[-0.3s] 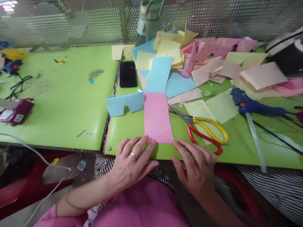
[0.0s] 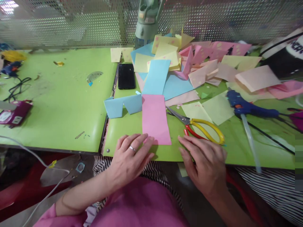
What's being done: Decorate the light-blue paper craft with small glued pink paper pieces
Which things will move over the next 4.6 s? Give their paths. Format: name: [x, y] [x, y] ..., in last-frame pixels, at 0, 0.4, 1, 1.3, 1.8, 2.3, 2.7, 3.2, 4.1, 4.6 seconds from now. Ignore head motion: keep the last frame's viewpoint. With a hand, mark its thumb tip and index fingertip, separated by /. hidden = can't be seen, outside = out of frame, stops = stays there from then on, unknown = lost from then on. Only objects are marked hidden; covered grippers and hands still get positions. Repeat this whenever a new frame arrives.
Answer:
pink paper sheet: [155, 120] [155, 120] [155, 120] [156, 121] [169, 119] [158, 107] [159, 113] [154, 124] [142, 112] [128, 104]
red and yellow scissors: [195, 125] [195, 125] [195, 125] [195, 125] [195, 125] [201, 132] [259, 131] [235, 110] [222, 117] [173, 153]
left hand: [149, 151]/[152, 138] [161, 164]/[157, 143] [141, 157]/[141, 141] [149, 149]/[150, 141] [172, 99]/[164, 107] [173, 68]/[168, 77] [171, 84]/[172, 81] [169, 100]/[178, 82] [157, 117]/[154, 123] [144, 106]/[143, 104]
right hand: [180, 147]/[177, 138] [160, 154]/[157, 143] [169, 150]/[166, 142] [163, 143]/[167, 146] [192, 113]/[193, 113] [206, 137]/[204, 128] [221, 135]/[221, 133] [183, 119]/[177, 106] [179, 130]/[175, 117] [164, 171]/[160, 150]

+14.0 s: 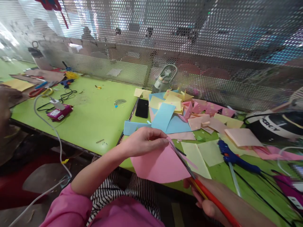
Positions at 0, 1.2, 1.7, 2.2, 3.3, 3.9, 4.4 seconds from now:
pink paper sheet: [160, 165] [159, 167] [160, 170] [156, 170] [127, 183] [196, 136] [196, 132]
red and yellow scissors: [196, 180] [196, 181] [197, 183] [196, 181] [184, 164] stops
narrow pink paper strip: hidden hidden hidden [185, 158] [171, 136] [171, 130] [174, 135]
left hand: [169, 141]/[170, 146] [164, 141]/[166, 147] [166, 144]/[168, 149] [174, 142]/[171, 148] [164, 126]/[163, 130] [165, 121]/[162, 127] [172, 132]/[169, 135]
right hand: [200, 205]/[195, 197] [193, 199]/[195, 199] [193, 200]/[196, 197] [189, 191]/[195, 196] [137, 190]/[131, 182] [214, 142]/[212, 138] [179, 134]/[181, 141]

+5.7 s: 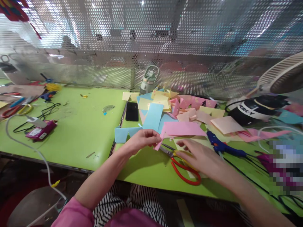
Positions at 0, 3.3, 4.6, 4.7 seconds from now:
narrow pink paper strip: [160, 141] [155, 129] stops
left hand: [164, 139]/[159, 142] [157, 129]/[154, 131] stops

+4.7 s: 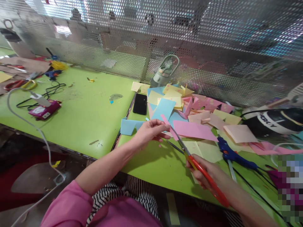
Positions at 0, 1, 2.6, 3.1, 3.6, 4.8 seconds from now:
narrow pink paper strip: [169, 127] [172, 131] [178, 141] [177, 141] [177, 141] [178, 144]
left hand: [172, 125]/[166, 128] [174, 128]/[167, 131] [175, 130]/[170, 134] [176, 130]/[169, 134] [176, 130]/[169, 135] [177, 134]/[169, 136]
right hand: [184, 167]/[188, 168] [184, 167]/[186, 168] [185, 172]/[188, 170] [186, 169]/[188, 170] [185, 168]/[192, 172] [186, 170]/[189, 170]

